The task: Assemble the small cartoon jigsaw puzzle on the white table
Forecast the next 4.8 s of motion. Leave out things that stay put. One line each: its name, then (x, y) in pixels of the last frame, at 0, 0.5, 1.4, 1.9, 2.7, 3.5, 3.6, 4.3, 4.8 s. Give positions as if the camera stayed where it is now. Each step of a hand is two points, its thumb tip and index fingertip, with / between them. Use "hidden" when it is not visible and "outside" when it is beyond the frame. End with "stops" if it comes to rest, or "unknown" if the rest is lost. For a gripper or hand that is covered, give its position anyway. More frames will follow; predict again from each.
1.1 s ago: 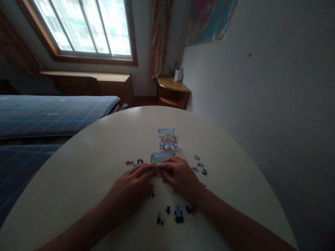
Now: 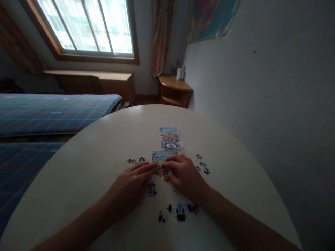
multicolored jigsaw piece: (158, 165) (158, 166) (158, 166) (158, 166) (159, 167) (159, 171) stops
left hand: (150, 176)/(160, 171) (150, 175)/(159, 172) (151, 175)/(159, 173) (151, 175)/(159, 172) (150, 177)/(159, 174) (150, 177)/(160, 172) (151, 178)/(162, 173) (153, 183)/(162, 179) (155, 186)/(163, 179)
right hand: (169, 170)/(161, 166) (165, 173)/(160, 166) (167, 171)/(160, 166) (167, 171)/(160, 166) (164, 170)/(161, 168) (164, 175)/(161, 175) (164, 177)/(160, 174) (165, 179)/(164, 180) (169, 185)/(163, 182)

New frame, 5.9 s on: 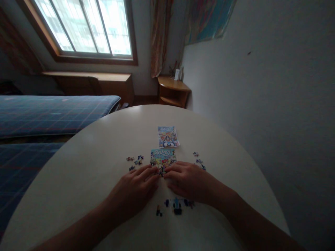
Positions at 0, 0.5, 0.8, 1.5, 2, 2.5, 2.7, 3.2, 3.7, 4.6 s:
dark patterned jigsaw piece: (138, 162) (138, 162) (138, 162) (138, 162) (138, 162) (138, 163) (139, 163) (156, 170) (156, 166) (156, 166)
left hand: (154, 182)/(161, 177) (153, 180)/(161, 177) (135, 157)/(136, 154) (132, 157)/(133, 158) (136, 161)/(137, 162) (136, 162)/(136, 164) (138, 163)/(138, 165) (154, 172)/(153, 173) (155, 168)/(154, 167) (152, 166)/(155, 167)
right hand: (169, 185)/(167, 182) (166, 185)/(164, 180) (174, 170)/(171, 168) (195, 155)/(192, 155) (195, 156)/(192, 155) (195, 155)/(191, 155) (194, 154)/(190, 152) (160, 176)/(154, 171) (157, 174)/(154, 161) (157, 172)/(156, 166)

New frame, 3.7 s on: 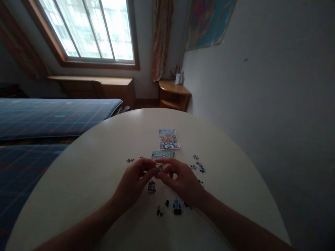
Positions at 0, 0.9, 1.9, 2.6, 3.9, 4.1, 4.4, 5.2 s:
right hand: (158, 175)/(155, 163) (158, 173)/(157, 167) (162, 169)/(161, 162) (165, 171)/(161, 167) (162, 170)/(161, 164) stops

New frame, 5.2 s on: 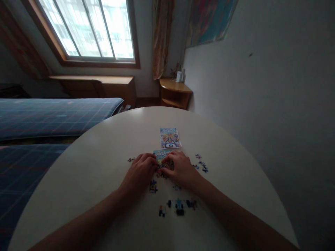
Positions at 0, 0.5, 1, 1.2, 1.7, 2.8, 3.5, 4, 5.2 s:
dark patterned jigsaw piece: (159, 167) (163, 165) (165, 173) (176, 165) (190, 159) stops
left hand: (154, 164)/(156, 167) (156, 167)/(157, 165) (159, 171)/(159, 174) (160, 169)/(158, 173) (146, 162)/(147, 159) (135, 157)/(136, 160) (127, 160)/(128, 160) (128, 159)/(128, 160) (133, 160)/(135, 160)
right hand: (162, 169)/(162, 165) (165, 167)/(165, 165) (163, 178)/(165, 178) (178, 167)/(177, 167) (193, 157)/(193, 158) (199, 166)/(198, 164) (199, 169)/(198, 167) stops

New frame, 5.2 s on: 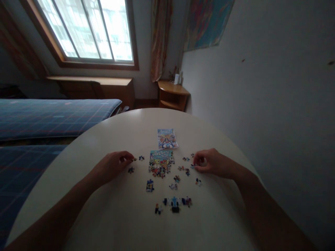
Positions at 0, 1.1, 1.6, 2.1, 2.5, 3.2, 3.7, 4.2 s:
orange patterned jigsaw piece: (135, 159) (157, 164) (159, 165) (158, 165) (159, 164) (159, 165) stops
left hand: (131, 160)/(132, 160) (153, 164)/(157, 165) (155, 167)/(156, 167) (154, 167)/(155, 167) (153, 164)/(155, 165) (157, 169)/(158, 168) (152, 170)/(157, 168) (150, 168)/(154, 166)
right hand: (196, 167)/(196, 167) (162, 168)/(158, 165) (164, 168)/(161, 166) (162, 169)/(161, 167) (162, 168)/(160, 165) (163, 169)/(160, 168) (164, 174)/(160, 169) (173, 163)/(170, 163)

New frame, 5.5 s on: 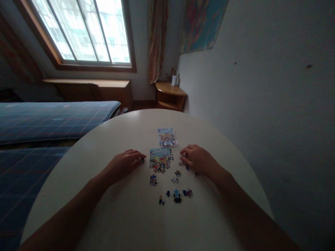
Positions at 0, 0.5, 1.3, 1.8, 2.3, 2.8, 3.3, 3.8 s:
dark blue-green jigsaw piece: hidden hidden hidden (134, 165) (136, 167) (137, 168) (136, 169) (155, 168)
left hand: (141, 160)/(145, 159) (141, 161)/(146, 160) (141, 164)/(142, 162) (131, 168)/(133, 163) (133, 167)/(132, 168) (134, 168)/(133, 168) (134, 171)/(136, 169) (153, 168)/(154, 169)
right hand: (182, 157)/(182, 155) (167, 185)/(160, 172) (188, 158)/(184, 153) (193, 160)/(190, 153) (184, 164)/(181, 161) (181, 166)/(177, 163) (181, 164)/(177, 162) (171, 172)/(168, 167)

